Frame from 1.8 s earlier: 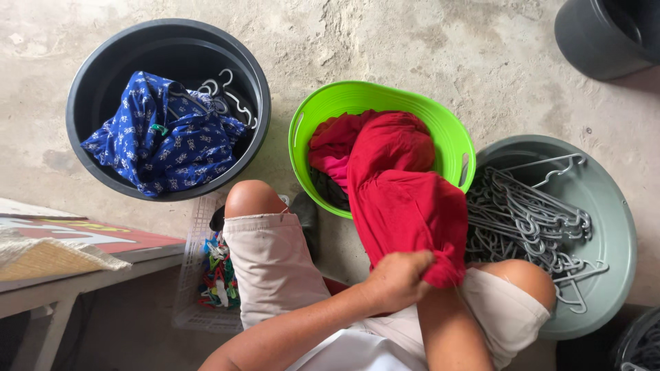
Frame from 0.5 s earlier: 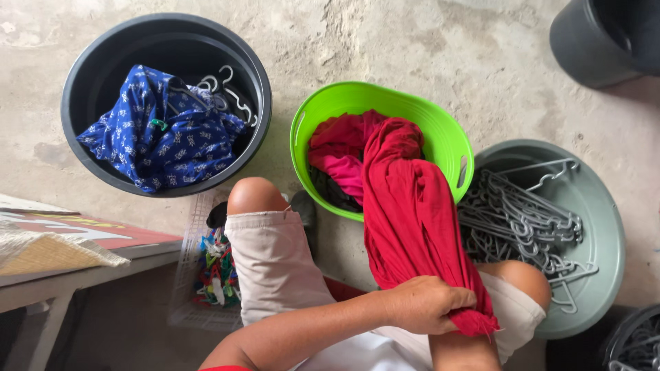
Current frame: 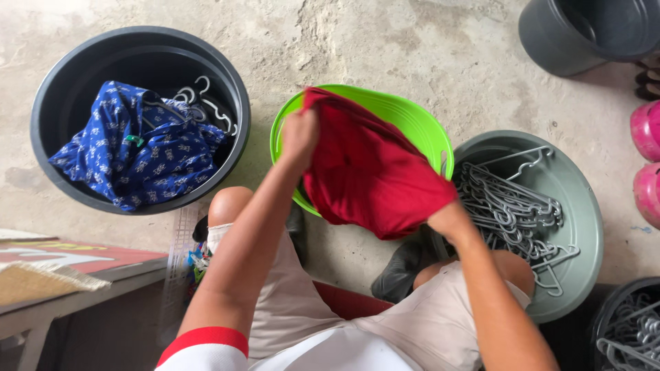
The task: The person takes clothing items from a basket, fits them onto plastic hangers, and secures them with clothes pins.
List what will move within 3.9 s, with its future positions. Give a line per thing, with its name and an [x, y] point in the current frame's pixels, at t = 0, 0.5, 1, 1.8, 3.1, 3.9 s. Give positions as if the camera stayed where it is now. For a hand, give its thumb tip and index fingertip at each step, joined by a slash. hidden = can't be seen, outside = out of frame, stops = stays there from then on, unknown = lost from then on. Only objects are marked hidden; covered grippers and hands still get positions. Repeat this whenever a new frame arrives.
red buttoned shirt: [369, 170] [401, 171] [388, 186] [405, 178] [412, 167] [435, 148]
left hand: [315, 112]/[318, 125] [376, 170]/[371, 136] [404, 157]/[410, 156] [396, 169]/[389, 144] [425, 145]/[411, 134] [366, 151]/[360, 117]
right hand: [421, 194]/[421, 201] [463, 154]/[457, 148] [410, 188]/[407, 169] [460, 146]/[453, 150] [444, 107]/[434, 107] [547, 107]/[532, 113]

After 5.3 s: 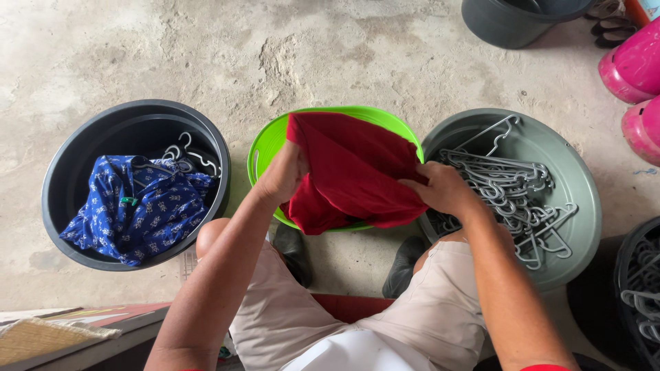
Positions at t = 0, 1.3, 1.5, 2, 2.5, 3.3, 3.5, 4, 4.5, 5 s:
red buttoned shirt: [353, 170] [417, 139] [406, 139] [356, 183] [350, 168] [343, 184] [340, 179] [348, 150] [371, 210] [368, 198]
left hand: [292, 127]/[306, 154] [390, 192]/[384, 160] [379, 154]/[371, 154] [360, 116]/[364, 91] [306, 114]/[304, 104] [339, 147]/[357, 146] [328, 136]/[346, 139] [278, 106]/[300, 119] [413, 226]/[425, 215] [328, 148]/[331, 158]
right hand: [404, 183]/[412, 173] [477, 25]/[473, 49] [451, 35]/[466, 33] [379, 188]/[380, 181] [422, 121]/[427, 127] [375, 173]/[373, 154] [375, 159]/[373, 153] [428, 79]/[433, 88] [340, 200]/[338, 176] [415, 206]/[408, 181]

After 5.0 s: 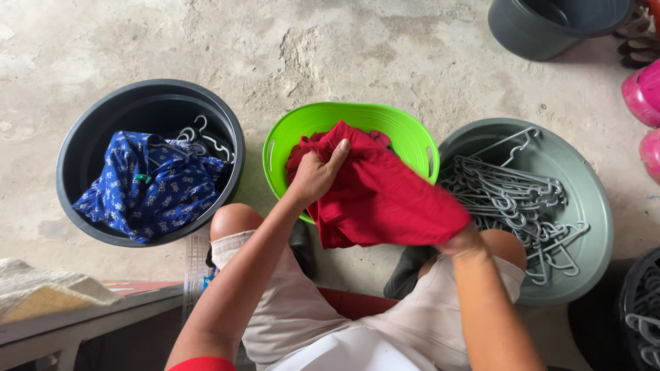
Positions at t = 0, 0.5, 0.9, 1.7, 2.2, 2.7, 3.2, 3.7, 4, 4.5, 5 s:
red buttoned shirt: [382, 196] [384, 184] [347, 199] [362, 199] [385, 157] [406, 167] [390, 183] [389, 180] [395, 172] [371, 181] [344, 184]
gray plastic hanger: hidden hidden hidden hidden hidden hidden hidden [477, 209] [509, 167] [422, 163] [388, 161]
left hand: [346, 143]/[347, 154] [341, 138]/[344, 134] [384, 203]/[395, 181] [324, 161]/[319, 150] [356, 100]/[361, 86] [415, 182]/[408, 182] [471, 188]/[464, 190] [463, 183]/[457, 186] [441, 160]/[438, 162] [367, 141]/[364, 142] [368, 167]/[362, 160]
right hand: [428, 207]/[422, 181] [456, 183]/[448, 184] [393, 178]/[391, 162] [416, 171]/[413, 161] [479, 80]/[478, 79] [446, 162]/[446, 160] [475, 197]/[469, 198] [490, 208]/[495, 208] [527, 175]/[529, 173] [466, 155]/[465, 148] [365, 158]/[366, 154]

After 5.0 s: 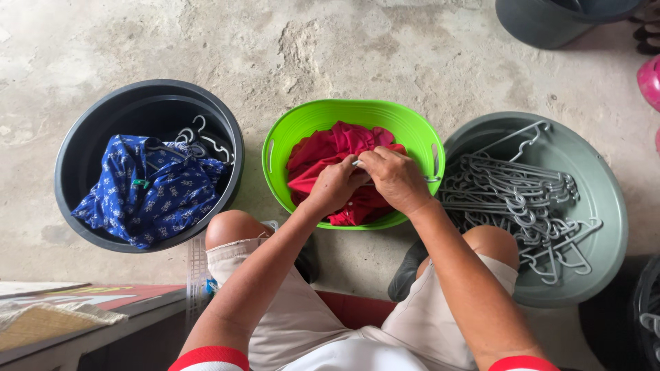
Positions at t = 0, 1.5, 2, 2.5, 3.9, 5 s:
red buttoned shirt: [340, 191] [356, 186] [361, 168] [380, 124] [376, 63] [417, 81]
gray plastic hanger: [387, 168] [362, 167] [347, 127] [432, 33] hidden [480, 1]
left hand: [366, 173]/[359, 164] [344, 168]/[341, 164] [352, 128]/[347, 126] [302, 65]/[279, 32] [392, 170]/[374, 138] [343, 156]/[317, 111]
right hand: [362, 164]/[362, 160] [427, 165]/[422, 154] [394, 143]/[407, 114] [483, 49]/[497, 42] unknown

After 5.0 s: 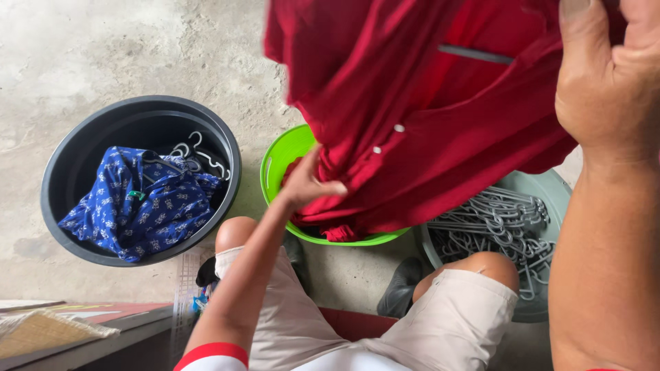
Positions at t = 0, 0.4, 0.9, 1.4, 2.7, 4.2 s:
red buttoned shirt: [412, 113] [408, 110] [290, 87] [138, 149] [150, 164] [150, 164]
gray plastic hanger: [474, 53] [468, 51] [339, 23] [190, 101] [185, 136] [185, 136]
sheer pink garment: [306, 173] [306, 173] [306, 173] [306, 173] [330, 162] [318, 109]
left hand: [337, 177]/[315, 132] [378, 167]/[373, 158] [202, 89]/[201, 58] [82, 200]/[92, 179] [339, 213]/[340, 203] [368, 179]/[367, 156]
right hand: [578, 32]/[575, 26] [567, 32]/[558, 36] [408, 14]/outside [213, 109]/[212, 113] [352, 224]/[353, 215] [367, 154]/[366, 150]

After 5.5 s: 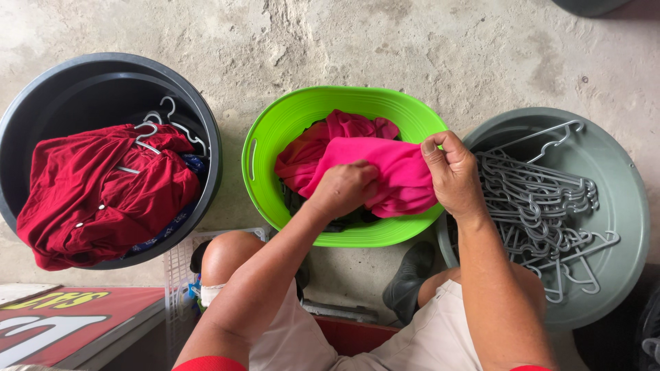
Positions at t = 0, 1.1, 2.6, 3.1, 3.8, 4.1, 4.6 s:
sheer pink garment: [366, 165] [354, 159] [463, 13] [452, 48] [411, 89] [457, 35] [405, 139]
left hand: [377, 184]/[369, 179] [347, 137]/[340, 139] unknown
right hand: [425, 144]/[423, 151] [374, 185]/[385, 179] outside outside outside outside [519, 31]/[502, 32]

